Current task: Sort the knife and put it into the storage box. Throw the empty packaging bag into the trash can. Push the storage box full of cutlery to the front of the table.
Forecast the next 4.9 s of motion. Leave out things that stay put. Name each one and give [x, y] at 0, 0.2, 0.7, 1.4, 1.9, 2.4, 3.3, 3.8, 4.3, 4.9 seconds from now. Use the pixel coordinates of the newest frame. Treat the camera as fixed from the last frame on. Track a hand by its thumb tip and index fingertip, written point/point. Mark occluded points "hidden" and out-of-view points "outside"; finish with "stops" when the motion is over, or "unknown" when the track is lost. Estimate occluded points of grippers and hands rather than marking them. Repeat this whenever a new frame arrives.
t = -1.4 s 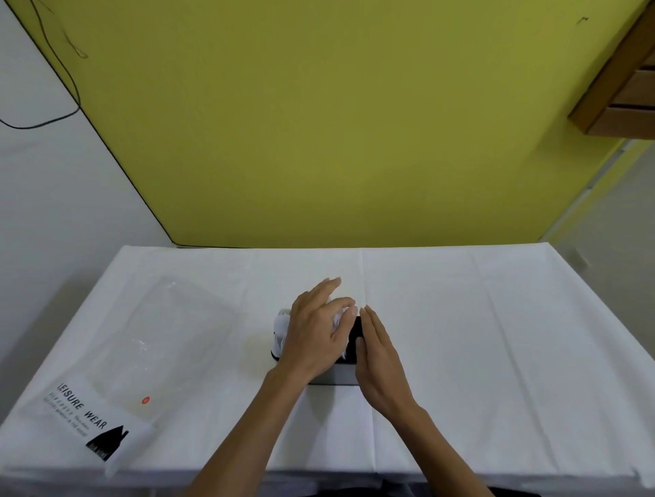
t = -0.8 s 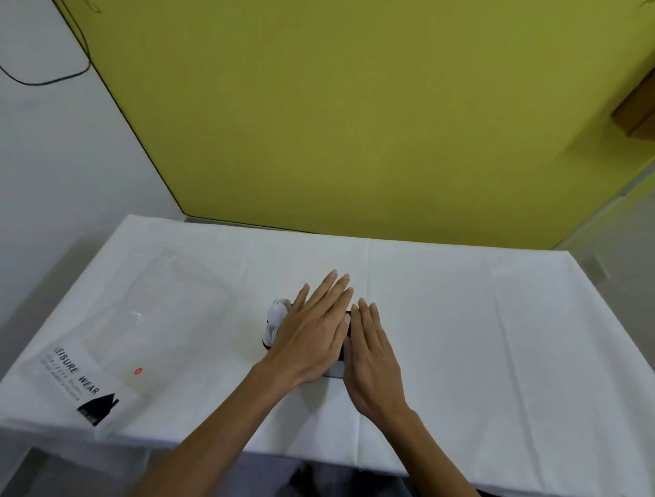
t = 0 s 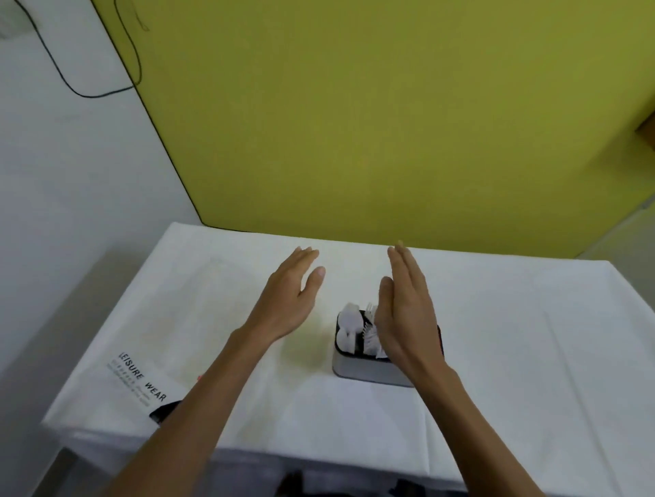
clear plastic packaging bag: [186, 338] [186, 338] [186, 338] [268, 303] [573, 416] outside outside outside hidden hidden
left hand: [319, 269]/[317, 251] [233, 285]/[235, 276] [165, 327]/[148, 313] [233, 236]/[239, 205] [527, 275]/[510, 266] outside outside outside [457, 361]/[464, 333] [364, 361]/[362, 297]
right hand: [391, 280]/[394, 248] [271, 312]/[270, 290] [228, 356]/[236, 336] [348, 283]/[352, 253] outside outside outside outside [454, 387]/[463, 336] [394, 370]/[401, 324]

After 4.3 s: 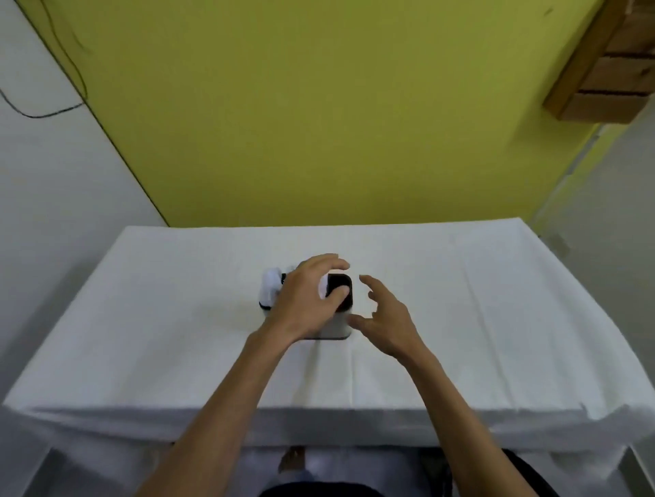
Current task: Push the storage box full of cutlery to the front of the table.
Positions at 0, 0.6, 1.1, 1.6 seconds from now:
grey storage box with white cutlery: [330, 313] [302, 303] [299, 252] [301, 251]
left hand: [342, 289]/[347, 267] [284, 310]/[283, 260] [280, 255]/[280, 216] [280, 252]/[281, 206]
right hand: [353, 318]/[362, 277] [312, 316]/[320, 279] [306, 265]/[316, 233] [310, 256]/[321, 218]

